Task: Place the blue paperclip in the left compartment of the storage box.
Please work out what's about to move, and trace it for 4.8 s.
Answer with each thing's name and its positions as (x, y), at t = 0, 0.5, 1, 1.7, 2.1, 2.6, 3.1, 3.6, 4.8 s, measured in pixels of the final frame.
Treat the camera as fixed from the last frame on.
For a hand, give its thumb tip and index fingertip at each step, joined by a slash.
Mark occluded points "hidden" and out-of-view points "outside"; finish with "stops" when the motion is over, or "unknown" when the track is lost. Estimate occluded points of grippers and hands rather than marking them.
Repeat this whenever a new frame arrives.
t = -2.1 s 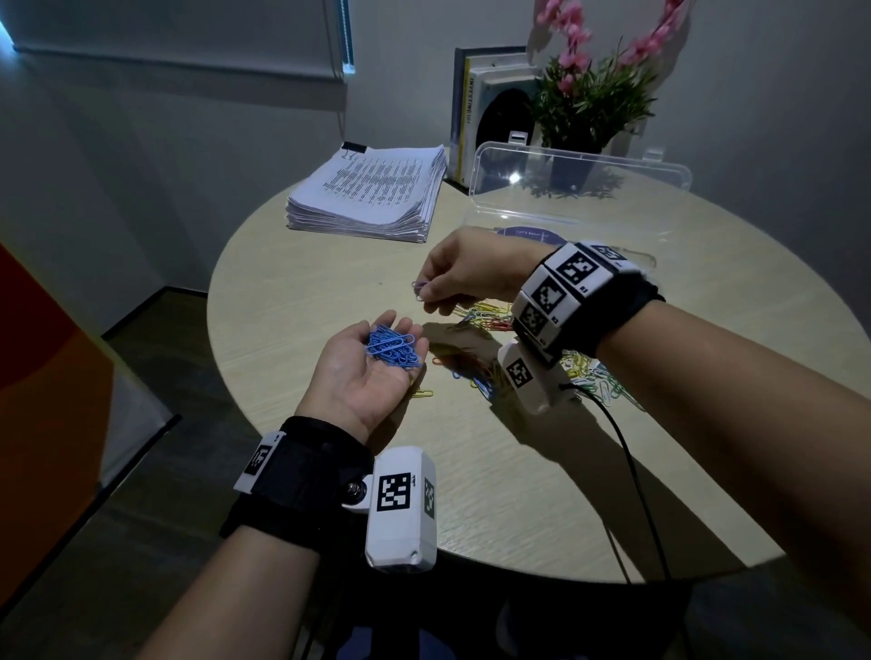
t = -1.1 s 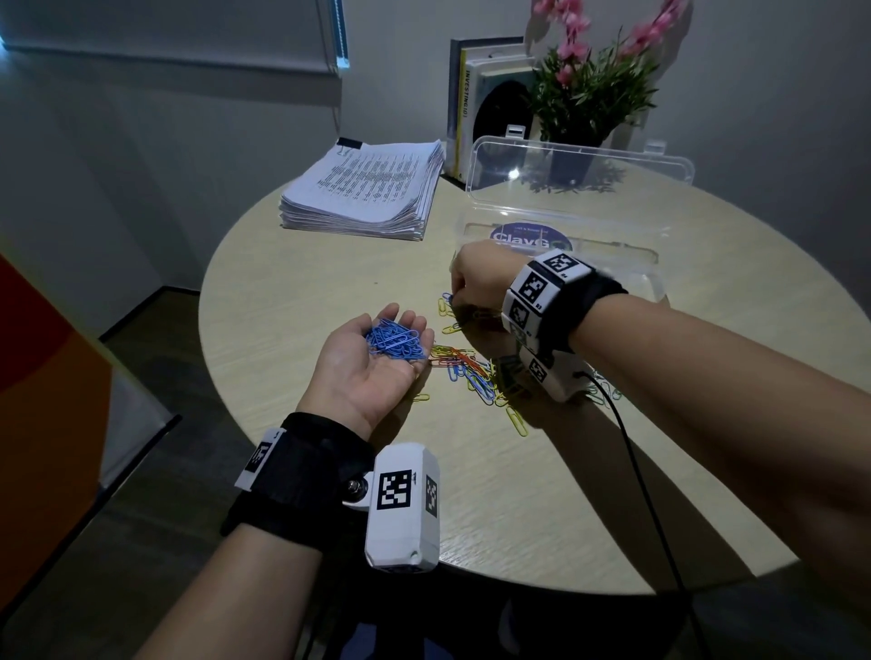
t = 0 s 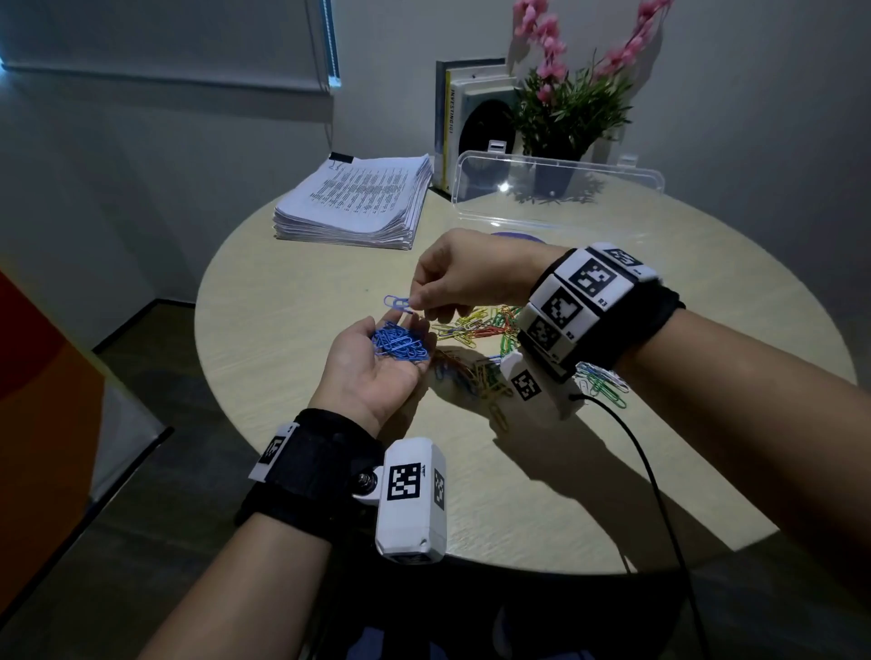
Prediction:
bunch of blue paperclips: (399, 343) (389, 351) (388, 356) (377, 360) (374, 360) (376, 359) (374, 361) (390, 362) (383, 361)
left hand: (376, 319)/(408, 305) (366, 329)/(398, 315) (365, 332)/(397, 319) (355, 336)/(386, 321) (349, 335)/(380, 322) (351, 336)/(384, 321) (352, 338)/(382, 324) (368, 335)/(398, 321) (361, 338)/(392, 323)
right hand: (409, 300)/(416, 308) (464, 355)/(458, 354) (452, 386)/(476, 368) (443, 372)/(435, 366) (448, 358)/(441, 352) (453, 362)/(448, 352) (442, 365)/(445, 357) (389, 333)/(383, 332) (472, 383)/(466, 373)

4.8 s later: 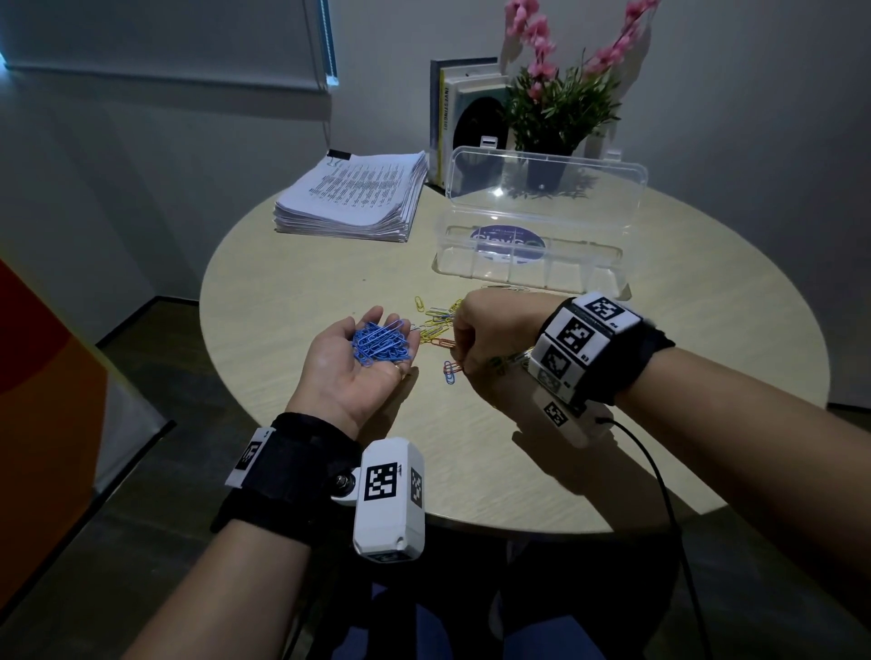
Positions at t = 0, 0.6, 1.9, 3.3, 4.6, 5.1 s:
bunch of blue paperclips: (380, 343) (380, 343) (375, 340) (424, 344) stops
left hand: (358, 321)/(387, 306) (359, 321)/(390, 308) (353, 318)/(381, 304) (404, 318)/(433, 308) stops
right hand: (463, 364)/(458, 355) (456, 362)/(444, 355) (442, 306)/(439, 301) (439, 300)/(426, 298) (499, 322)/(494, 321) (492, 336)/(462, 341)

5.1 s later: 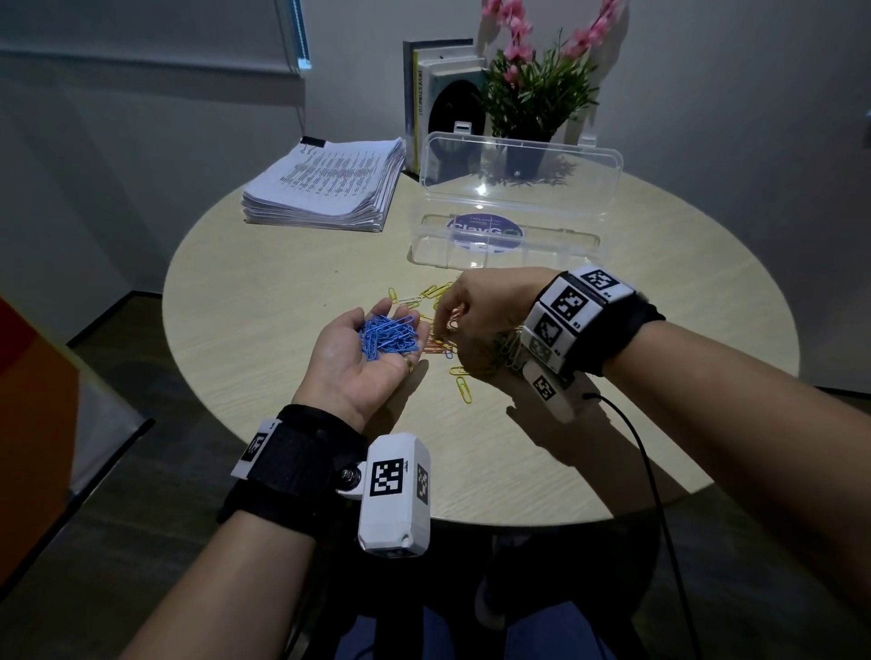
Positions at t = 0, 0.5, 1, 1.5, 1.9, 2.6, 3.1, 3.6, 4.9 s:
bunch of blue paperclips: (388, 336) (385, 335) (382, 334) (387, 333) (409, 337) (430, 332) (431, 335) (437, 335) (450, 322)
left hand: (368, 312)/(398, 298) (363, 311)/(394, 298) (360, 308)/(391, 296) (366, 306)/(396, 295) (389, 310)/(421, 300) (423, 303)/(444, 292) (435, 301)/(447, 302) (443, 312)/(452, 298) (439, 297)/(469, 288)
right hand: (465, 327)/(435, 333) (455, 339)/(435, 331) (451, 348)/(440, 346) (491, 315)/(489, 317) (448, 291)/(438, 292) (481, 275)/(471, 275) (542, 346)/(527, 340) (534, 346)/(524, 340) (576, 298)/(554, 306)

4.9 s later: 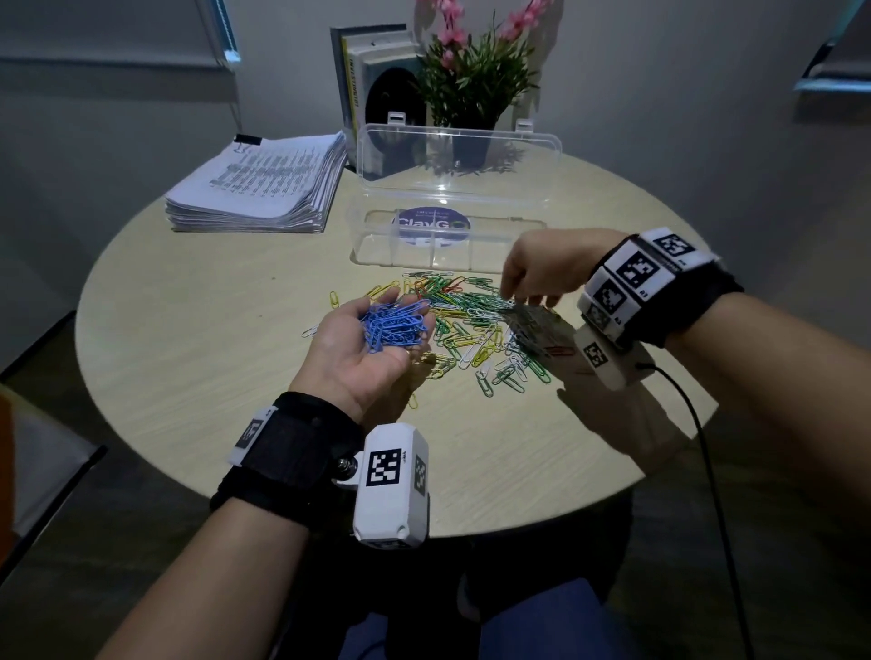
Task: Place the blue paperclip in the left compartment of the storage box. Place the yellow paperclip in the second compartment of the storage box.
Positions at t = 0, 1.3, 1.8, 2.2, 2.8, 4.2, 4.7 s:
bunch of blue paperclips: (392, 325) (449, 314) (384, 250) (355, 195) (379, 248) stops
left hand: (377, 299)/(406, 289) (437, 291)/(464, 280) (381, 227)/(391, 223) (340, 180)/(353, 174) (385, 176)/(385, 195) (372, 277)/(363, 278) (360, 201)/(359, 208)
right hand: (520, 289)/(501, 300) (452, 272)/(455, 276) (480, 235)/(470, 224) (507, 226)/(483, 228) (508, 228)/(484, 231) (398, 292)/(395, 288) (403, 284)/(400, 288)

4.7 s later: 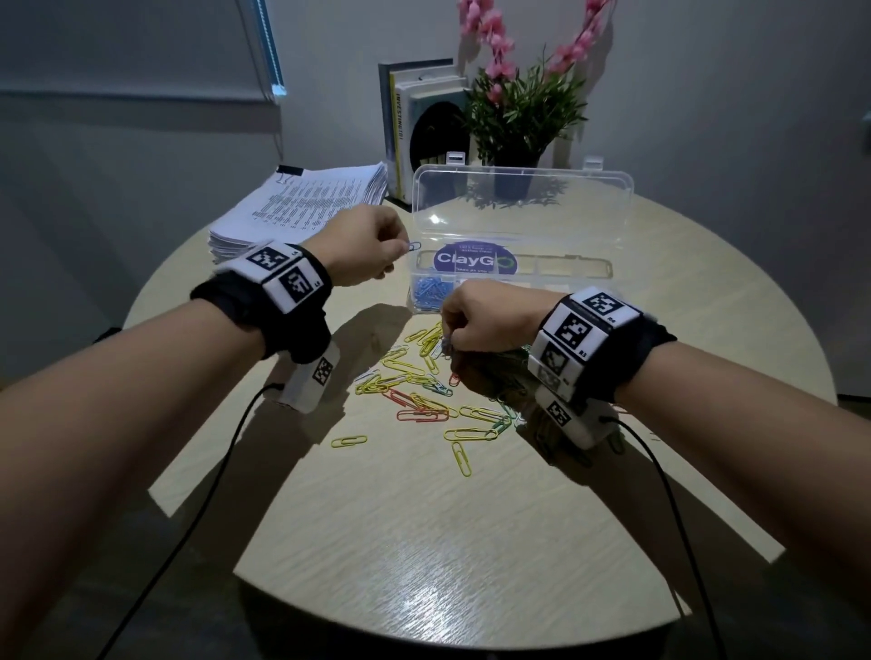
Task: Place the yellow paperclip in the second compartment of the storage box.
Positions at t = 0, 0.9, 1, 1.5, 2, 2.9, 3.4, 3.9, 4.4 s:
bunch of yellow paperclips: hidden hidden hidden hidden (377, 343) (331, 352) (321, 364) (323, 370) (315, 370)
left hand: (408, 241)/(407, 248) (400, 297)/(404, 284) (402, 292)/(408, 282) (368, 280)/(380, 283) (357, 323)/(392, 302) (311, 323)/(342, 315) (299, 331)/(332, 323) stops
right hand: (452, 330)/(448, 334) (441, 313)/(423, 313) (429, 326)/(410, 315) (423, 327)/(425, 326) (389, 319)/(377, 308) (413, 336)/(412, 334) (416, 347)/(426, 347) (403, 347)/(401, 339) (395, 358)/(401, 350)

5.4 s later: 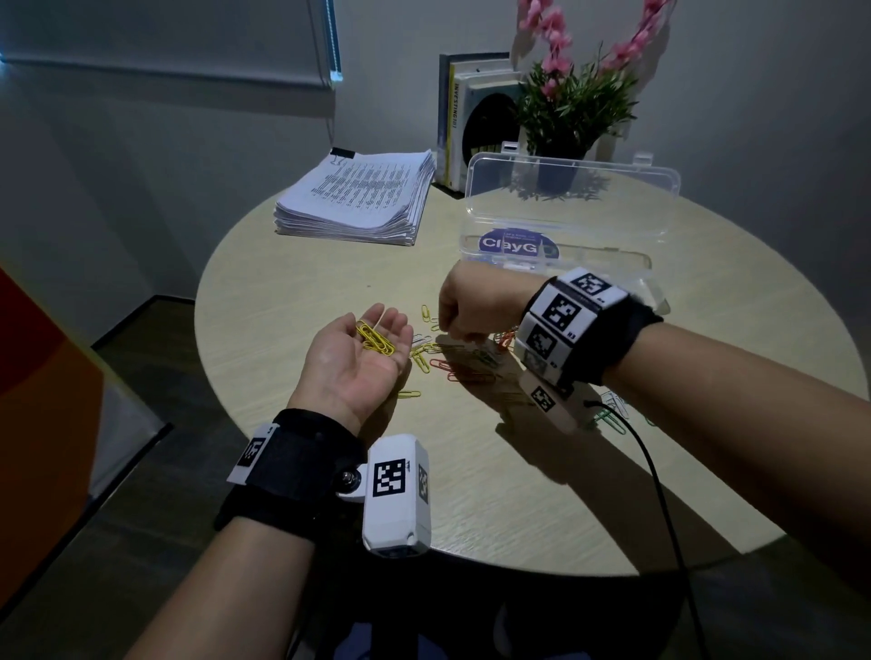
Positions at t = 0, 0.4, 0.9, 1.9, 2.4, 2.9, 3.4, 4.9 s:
bunch of yellow paperclips: (374, 337) (361, 338) (365, 339) (338, 343) (372, 341) (344, 343) (352, 348) (428, 345)
left hand: (358, 314)/(390, 303) (345, 313)/(377, 302) (348, 313)/(381, 303) (321, 315)/(352, 307) (350, 314)/(386, 303) (325, 319)/(356, 306) (335, 321)/(363, 311) (410, 318)/(450, 306)
right hand: (452, 327)/(443, 325) (439, 341)/(448, 337) (456, 320)/(446, 322) (410, 358)/(405, 351) (369, 318)/(362, 300) (404, 374)/(402, 370) (424, 352)/(421, 351) (440, 300)/(437, 310)

